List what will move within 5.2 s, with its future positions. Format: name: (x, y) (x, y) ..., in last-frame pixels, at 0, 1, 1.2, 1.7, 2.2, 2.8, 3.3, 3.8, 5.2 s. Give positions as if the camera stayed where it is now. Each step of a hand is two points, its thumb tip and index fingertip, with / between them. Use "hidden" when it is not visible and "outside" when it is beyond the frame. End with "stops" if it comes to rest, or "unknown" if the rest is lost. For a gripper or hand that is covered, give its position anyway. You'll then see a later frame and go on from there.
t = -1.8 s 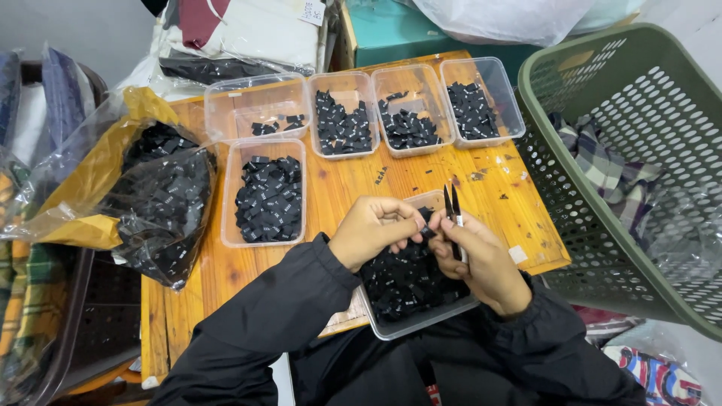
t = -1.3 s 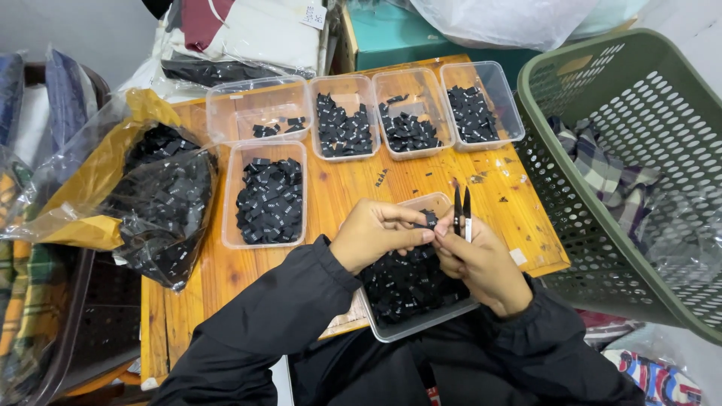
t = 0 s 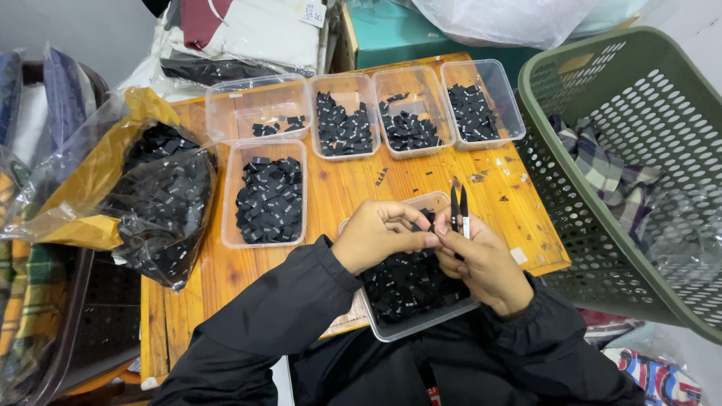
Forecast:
black and silver thread snips: (460, 220) (445, 236) (440, 239) (443, 243) (444, 243) (444, 245) (445, 245) (444, 245) (473, 215)
small black fabric label: (433, 230) (424, 213) (427, 216) (429, 217) (428, 216) (428, 217) (428, 217) (427, 217) (440, 227)
left hand: (431, 243)/(426, 227) (418, 212)/(419, 207) (420, 216)/(420, 211) (423, 222)/(426, 216) (422, 221)/(423, 215) (423, 221)/(424, 215) (421, 227)/(424, 220) (421, 227)/(424, 220) (419, 231)/(433, 223)
right hand: (437, 227)/(438, 228) (452, 216)/(423, 240) (442, 220)/(428, 250) (442, 216)/(439, 251) (442, 216)/(439, 251) (442, 217)/(442, 254) (442, 218)/(441, 255) (441, 218)/(443, 256) (454, 223)/(445, 217)

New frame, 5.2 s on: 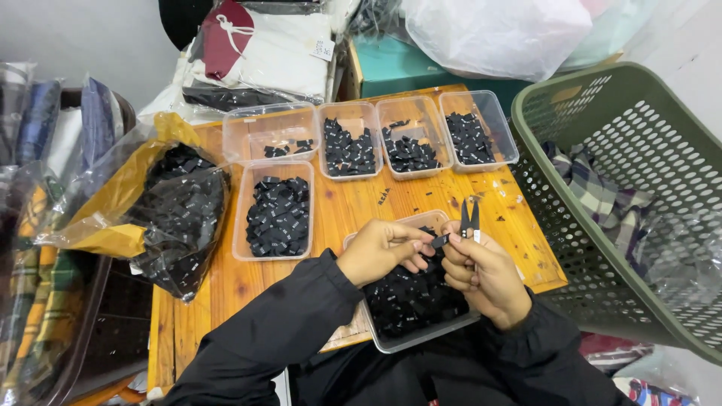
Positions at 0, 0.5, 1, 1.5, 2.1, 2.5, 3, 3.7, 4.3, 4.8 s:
black and silver thread snips: (470, 230) (479, 152) (506, 131) (517, 131) (456, 239) (458, 237) (456, 238) (454, 233) stops
small black fabric label: (440, 241) (451, 155) hidden hidden hidden hidden hidden hidden hidden hidden
left hand: (420, 245)/(433, 238) (426, 260)/(431, 264) (420, 249)/(435, 248) (420, 250)/(436, 244) (420, 259)/(432, 253) (411, 258)/(414, 270) (421, 256)/(423, 263) (425, 299)/(421, 293) (418, 291)/(414, 289) (417, 229)/(419, 222)
right hand: (452, 237)/(444, 231) (448, 159)/(448, 155) (475, 128)/(478, 125) (495, 129)/(492, 125) (425, 246)/(413, 235) (424, 255)/(421, 243) (425, 244)/(431, 248) (430, 239)/(429, 235) stops

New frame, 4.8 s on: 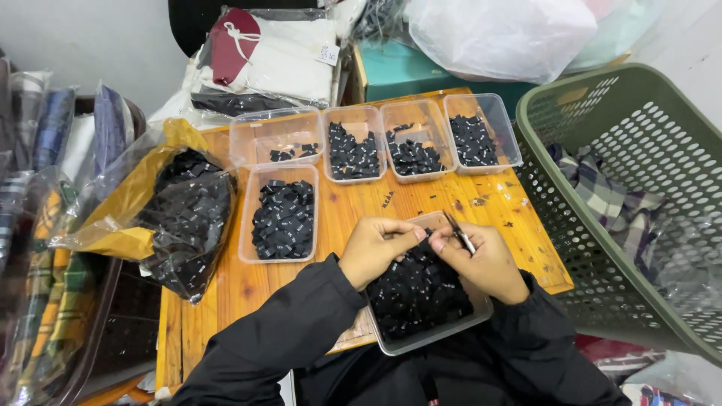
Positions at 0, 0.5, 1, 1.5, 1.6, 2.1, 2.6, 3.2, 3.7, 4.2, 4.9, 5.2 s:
black and silver thread snips: (463, 237) (466, 237) (456, 237) (438, 247) (440, 248) (440, 249) (440, 250) (439, 249) (439, 249) (439, 248) (453, 235) (455, 235)
left hand: (422, 235)/(423, 227) (434, 260)/(434, 241) (425, 236)/(427, 230) (420, 236)/(421, 236) (422, 237)/(422, 238) (423, 237)/(423, 236) (423, 239)/(424, 240) (422, 240)/(423, 241) (424, 241)/(424, 243) (423, 241)/(424, 242) (423, 231)/(422, 222) (431, 238)/(429, 226)
right hand: (433, 245)/(434, 243) (434, 247)/(434, 233) (463, 218)/(433, 237) (434, 229)/(437, 264) (435, 229)/(440, 265) (433, 229)/(444, 264) (435, 230)/(446, 265) (435, 228)/(448, 265) (435, 231)/(447, 266) (436, 231)/(449, 265) (418, 249)/(431, 244) (428, 242)/(428, 242)

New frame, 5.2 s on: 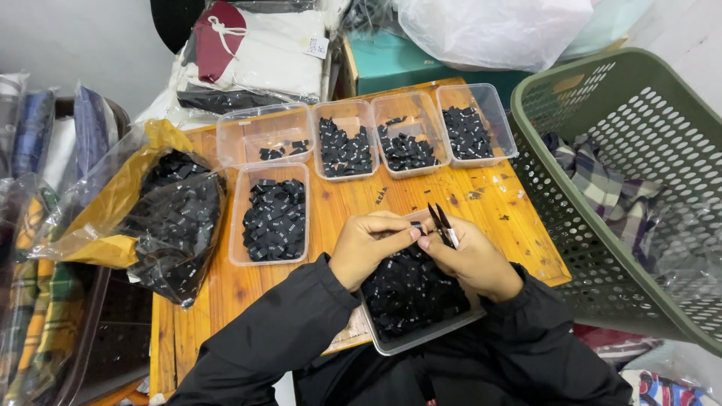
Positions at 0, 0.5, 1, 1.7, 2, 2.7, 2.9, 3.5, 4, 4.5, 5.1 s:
black and silver thread snips: (446, 231) (444, 228) (442, 226) (440, 229) (441, 227) (444, 230) (438, 244) stops
small black fabric label: (417, 227) (419, 234) (418, 233) (418, 234) (419, 232) (413, 213) (412, 213) (418, 221) stops
left hand: (421, 235)/(419, 223) (418, 245)/(417, 232) (420, 244)/(418, 233) (420, 245)/(420, 235) (418, 242)/(419, 233) (403, 220)/(407, 214) (401, 220)/(405, 215) (411, 227)/(413, 220) stops
right hand: (418, 239)/(418, 239) (423, 232)/(422, 235) (423, 232)/(421, 233) (424, 233)/(421, 231) (425, 231)/(420, 230) (446, 211)/(426, 236) (439, 220)/(424, 247) (437, 221)/(422, 252) (438, 220)/(426, 254) stops

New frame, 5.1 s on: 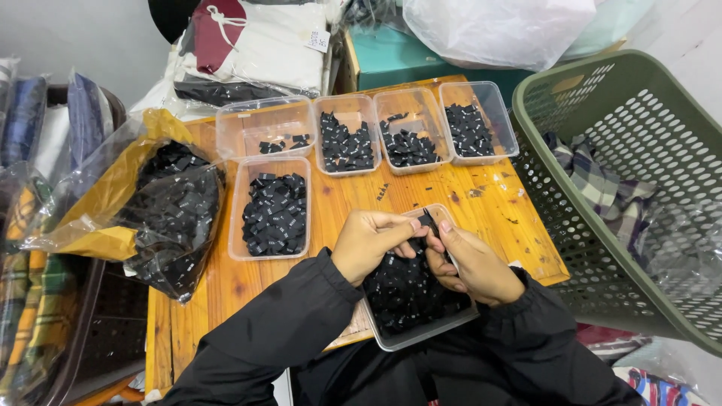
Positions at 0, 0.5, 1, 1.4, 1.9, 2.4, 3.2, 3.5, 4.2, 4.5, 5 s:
black and silver thread snips: (441, 239) (442, 238) (442, 239) (442, 238) (443, 239) (442, 239) (443, 240) (442, 239) (444, 240) (440, 240) (428, 246)
small black fabric label: (424, 220) (425, 217) (424, 216) (424, 216) (425, 217) (424, 217) (424, 218) (424, 220) (422, 220) (399, 201) (323, 220)
left hand: (418, 224)/(420, 219) (418, 222)/(420, 217) (416, 222)/(419, 216) (417, 222)/(419, 218) (416, 223)/(420, 217) (417, 222)/(420, 217) (417, 222)/(421, 218) (418, 225)/(422, 219) (416, 224)/(419, 216) (393, 207)/(400, 198) (270, 179)/(272, 176)
right hand: (444, 217)/(434, 252) (444, 217)/(435, 250) (444, 216)/(436, 251) (445, 217)/(437, 251) (445, 218)/(436, 252) (445, 219)/(438, 252) (445, 216)/(439, 251) (445, 217)/(439, 253) (446, 215)/(439, 250) (442, 216)/(435, 251) (424, 224)/(422, 257)

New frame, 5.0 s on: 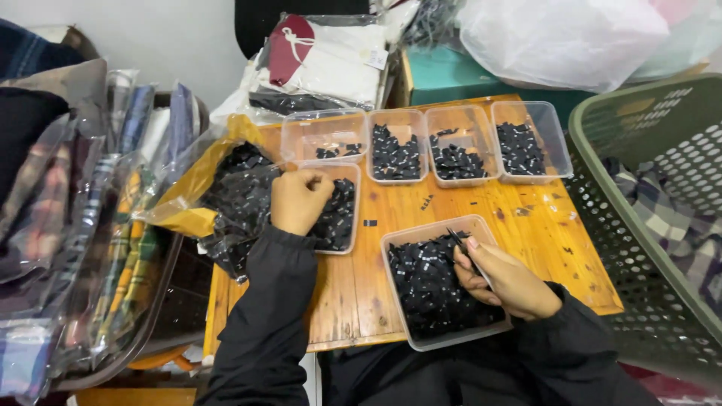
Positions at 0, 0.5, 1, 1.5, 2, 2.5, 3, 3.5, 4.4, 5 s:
black and silver thread snips: (469, 256) (465, 260) (465, 259) (480, 260) (476, 286) (489, 245) (483, 243) (478, 246) (480, 249) (485, 246)
clear rectangular tub of black labels: (325, 209) (321, 207) (327, 206) (328, 207) (345, 211) stops
left hand: (327, 182)/(328, 179) (372, 212)/(374, 207) (381, 215)/(377, 217) (327, 198)/(309, 185) (307, 215)/(317, 213) (439, 295)/(436, 263) (443, 260)/(446, 257) (445, 259)/(448, 260) (440, 255)/(449, 249) (441, 253)/(449, 248)
right hand: (467, 235)/(463, 267) (463, 237)/(458, 272) (461, 236)/(457, 272) (477, 236)/(466, 265) (467, 289)/(476, 299) (498, 241)/(476, 260) (457, 251)/(458, 242) (460, 251)/(456, 247) (464, 252)/(461, 255) (470, 245)/(463, 254)

